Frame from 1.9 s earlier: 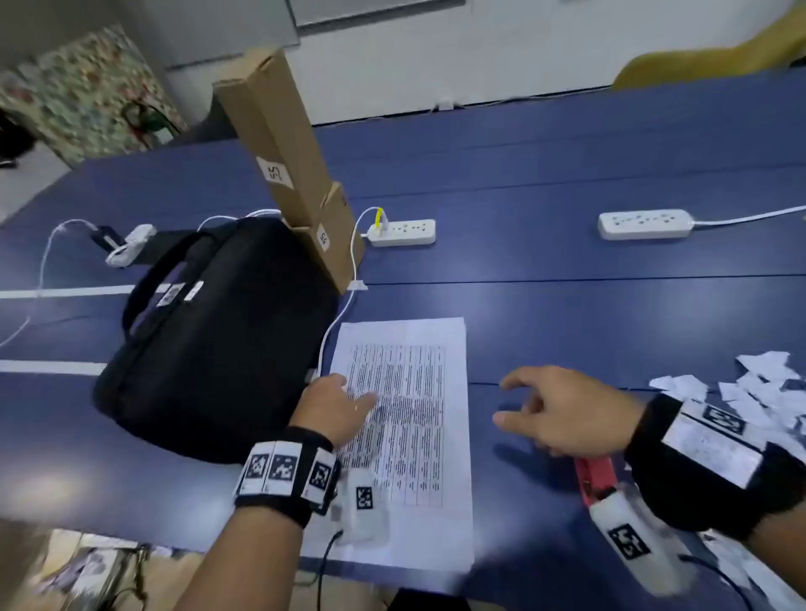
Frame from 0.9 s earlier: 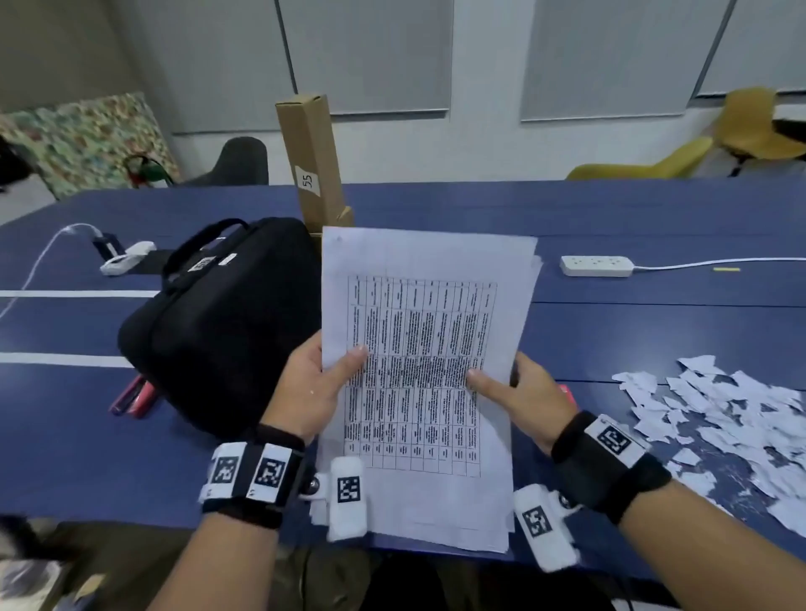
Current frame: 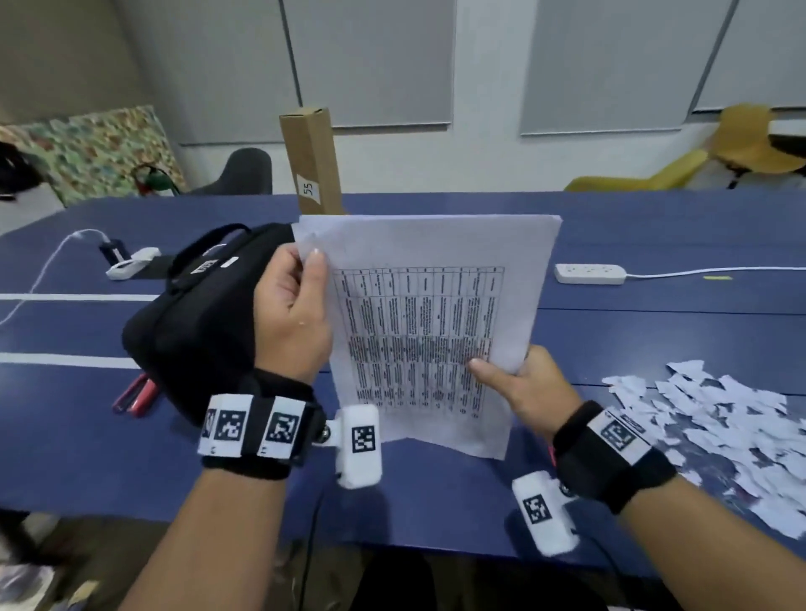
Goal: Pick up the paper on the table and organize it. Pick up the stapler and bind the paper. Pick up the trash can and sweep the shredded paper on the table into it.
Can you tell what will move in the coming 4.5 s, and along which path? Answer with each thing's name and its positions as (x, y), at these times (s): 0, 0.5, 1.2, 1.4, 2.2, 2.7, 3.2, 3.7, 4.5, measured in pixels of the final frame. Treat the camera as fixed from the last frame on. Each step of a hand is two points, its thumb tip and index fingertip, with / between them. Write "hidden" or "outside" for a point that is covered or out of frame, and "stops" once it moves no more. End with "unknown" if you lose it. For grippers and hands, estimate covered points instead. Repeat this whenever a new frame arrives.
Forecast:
stack of printed paper sheets: (422, 334) (416, 335) (502, 495) (515, 531) (546, 548) (542, 553) (438, 460) (404, 435) (394, 412)
red stapler: (554, 422) (553, 432) (640, 313) (615, 333) (620, 323) (611, 318) (566, 353) (518, 423) (523, 411)
left hand: (315, 245)/(329, 257) (316, 261)/(329, 273) (501, 364)/(503, 376) (512, 362)/(512, 376) (531, 363)/(521, 381) (523, 369)/(517, 383) (392, 319)/(382, 350) (366, 340)/(348, 353) (540, 393)/(526, 365)
right hand: (468, 364)/(464, 350) (537, 412)/(552, 412) (647, 272)/(688, 277) (629, 289)/(650, 302) (643, 251)/(644, 264) (630, 247)/(625, 274) (571, 304)/(581, 317) (515, 376)/(514, 397) (679, 569)/outside

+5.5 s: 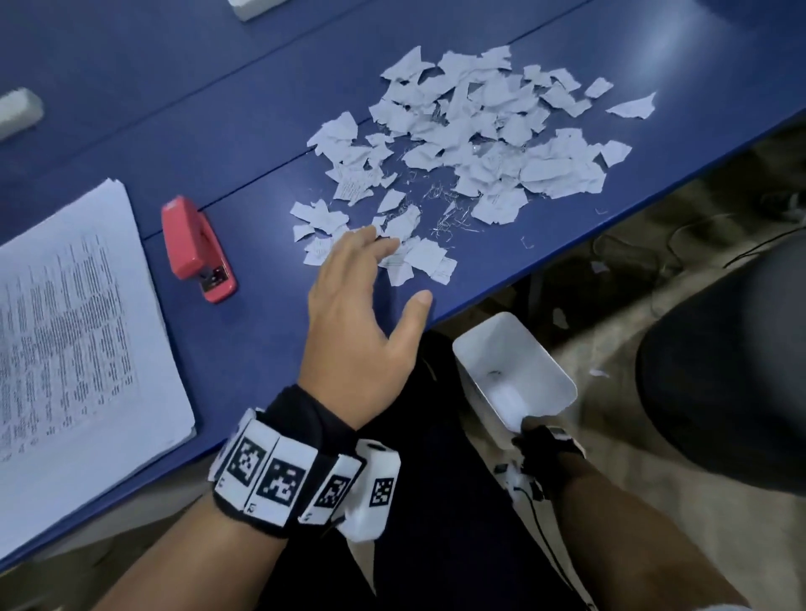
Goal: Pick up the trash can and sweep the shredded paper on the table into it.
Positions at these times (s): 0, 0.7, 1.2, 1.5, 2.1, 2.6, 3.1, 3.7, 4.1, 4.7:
white plastic trash can: (511, 378) (577, 350) (548, 345) (534, 339) (584, 347) (562, 334) (562, 336) (570, 343) (588, 338) (611, 332)
pile of shredded paper scraps: (460, 145) (458, 139) (460, 137) (462, 137) (475, 132) (479, 130) (487, 121) (491, 119) (494, 110) (493, 101)
left hand: (423, 293)/(398, 243) (532, 337)/(535, 271) (499, 264)/(489, 192) (458, 272)/(424, 209) (588, 327)/(628, 285) (545, 300)/(542, 231) (524, 234)/(512, 167) (546, 314)/(517, 223) (625, 256)/(623, 190) (625, 328)/(642, 299)
right hand: (523, 426)/(529, 421) (637, 376)/(614, 378) (605, 383)/(597, 380) (600, 369)/(597, 366) (614, 367)/(605, 361) (627, 366)/(616, 354) (643, 362)/(630, 361) (646, 365)/(625, 359) (665, 365)/(640, 362) (668, 350)/(656, 342)

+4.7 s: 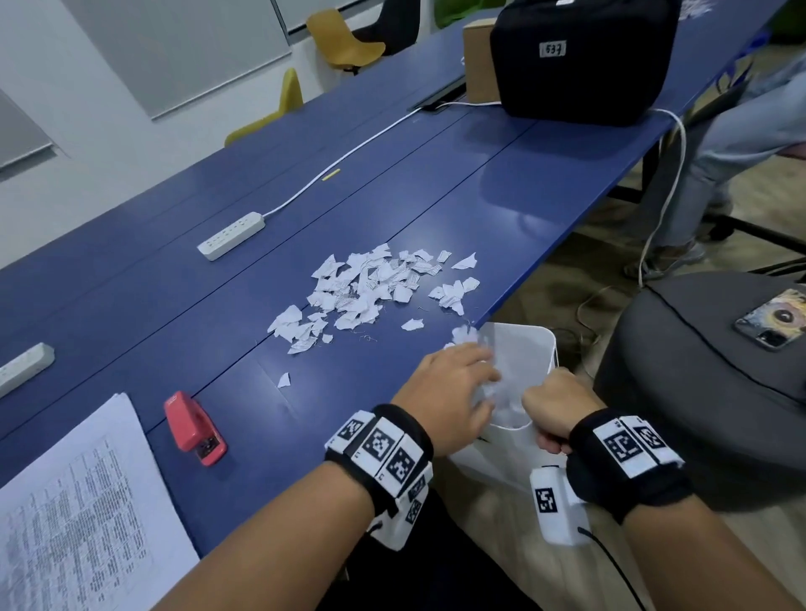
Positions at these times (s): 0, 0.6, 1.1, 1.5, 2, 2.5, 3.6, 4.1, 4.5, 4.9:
white plastic trash can: (510, 403) (484, 413) (489, 413) (481, 413) (489, 412) (477, 415) (477, 415) (485, 414) (481, 416) (476, 413)
left hand: (492, 397)/(500, 375) (335, 359)/(312, 325) (443, 407)/(436, 358) (410, 359)/(394, 327) (452, 405)/(418, 352) (355, 315)/(328, 285) (373, 327)/(356, 293) (442, 403)/(426, 348) (430, 365)/(417, 317) (320, 345)/(282, 327)
right hand: (538, 404)/(538, 401) (536, 410)/(533, 407) (524, 411)/(525, 406) (531, 411)/(532, 416) (528, 411)/(525, 416) (530, 411)/(530, 416) (530, 409)/(534, 415) (528, 410)/(529, 417) (532, 411)/(528, 421) (538, 411)/(533, 422)

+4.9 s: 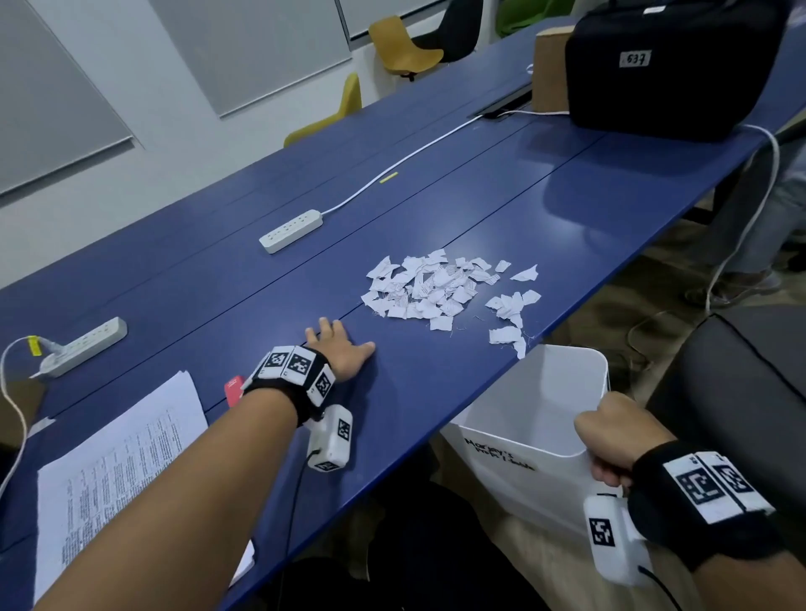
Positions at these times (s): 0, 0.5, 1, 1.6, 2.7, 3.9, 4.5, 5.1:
white plastic trash can: (529, 431) (560, 425) (542, 424) (563, 422) (551, 427) (569, 416) (554, 413) (562, 417)
pile of shredded paper scraps: (438, 290) (443, 290) (447, 288) (458, 282) (453, 282) (478, 282) (488, 287) (518, 306)
left hand: (372, 344)/(335, 323) (568, 450)/(549, 389) (444, 324)/(423, 292) (540, 412)/(556, 383) (519, 405)/(511, 348) (522, 405)/(543, 364) (421, 278)/(408, 246) (517, 388)/(526, 352)
right hand: (600, 437)/(592, 448) (596, 432)/(585, 437) (608, 422)/(610, 428) (609, 426)/(608, 439) (607, 424)/(605, 442) (618, 399)/(624, 415) stops

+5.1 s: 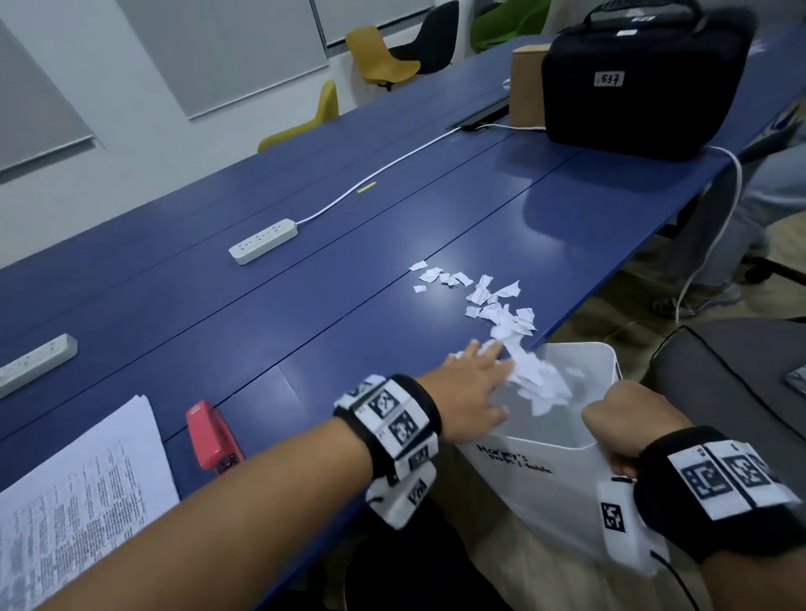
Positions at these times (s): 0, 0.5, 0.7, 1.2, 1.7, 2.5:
white plastic trash can: (548, 441) (543, 436) (543, 433) (562, 419) stops
pile of shredded paper scraps: (501, 325) (490, 304) (488, 300) (513, 315) (513, 288) hidden
left hand: (502, 411)/(510, 372) (485, 317)/(491, 285) (436, 284)/(424, 250) (493, 332)/(498, 297) (539, 331)/(556, 310) (474, 294)/(467, 261)
right hand: (602, 422)/(607, 436) (602, 423)/(610, 436) (608, 418)/(614, 432) (615, 402)/(628, 406) (617, 400)/(627, 402) (622, 402)/(628, 407)

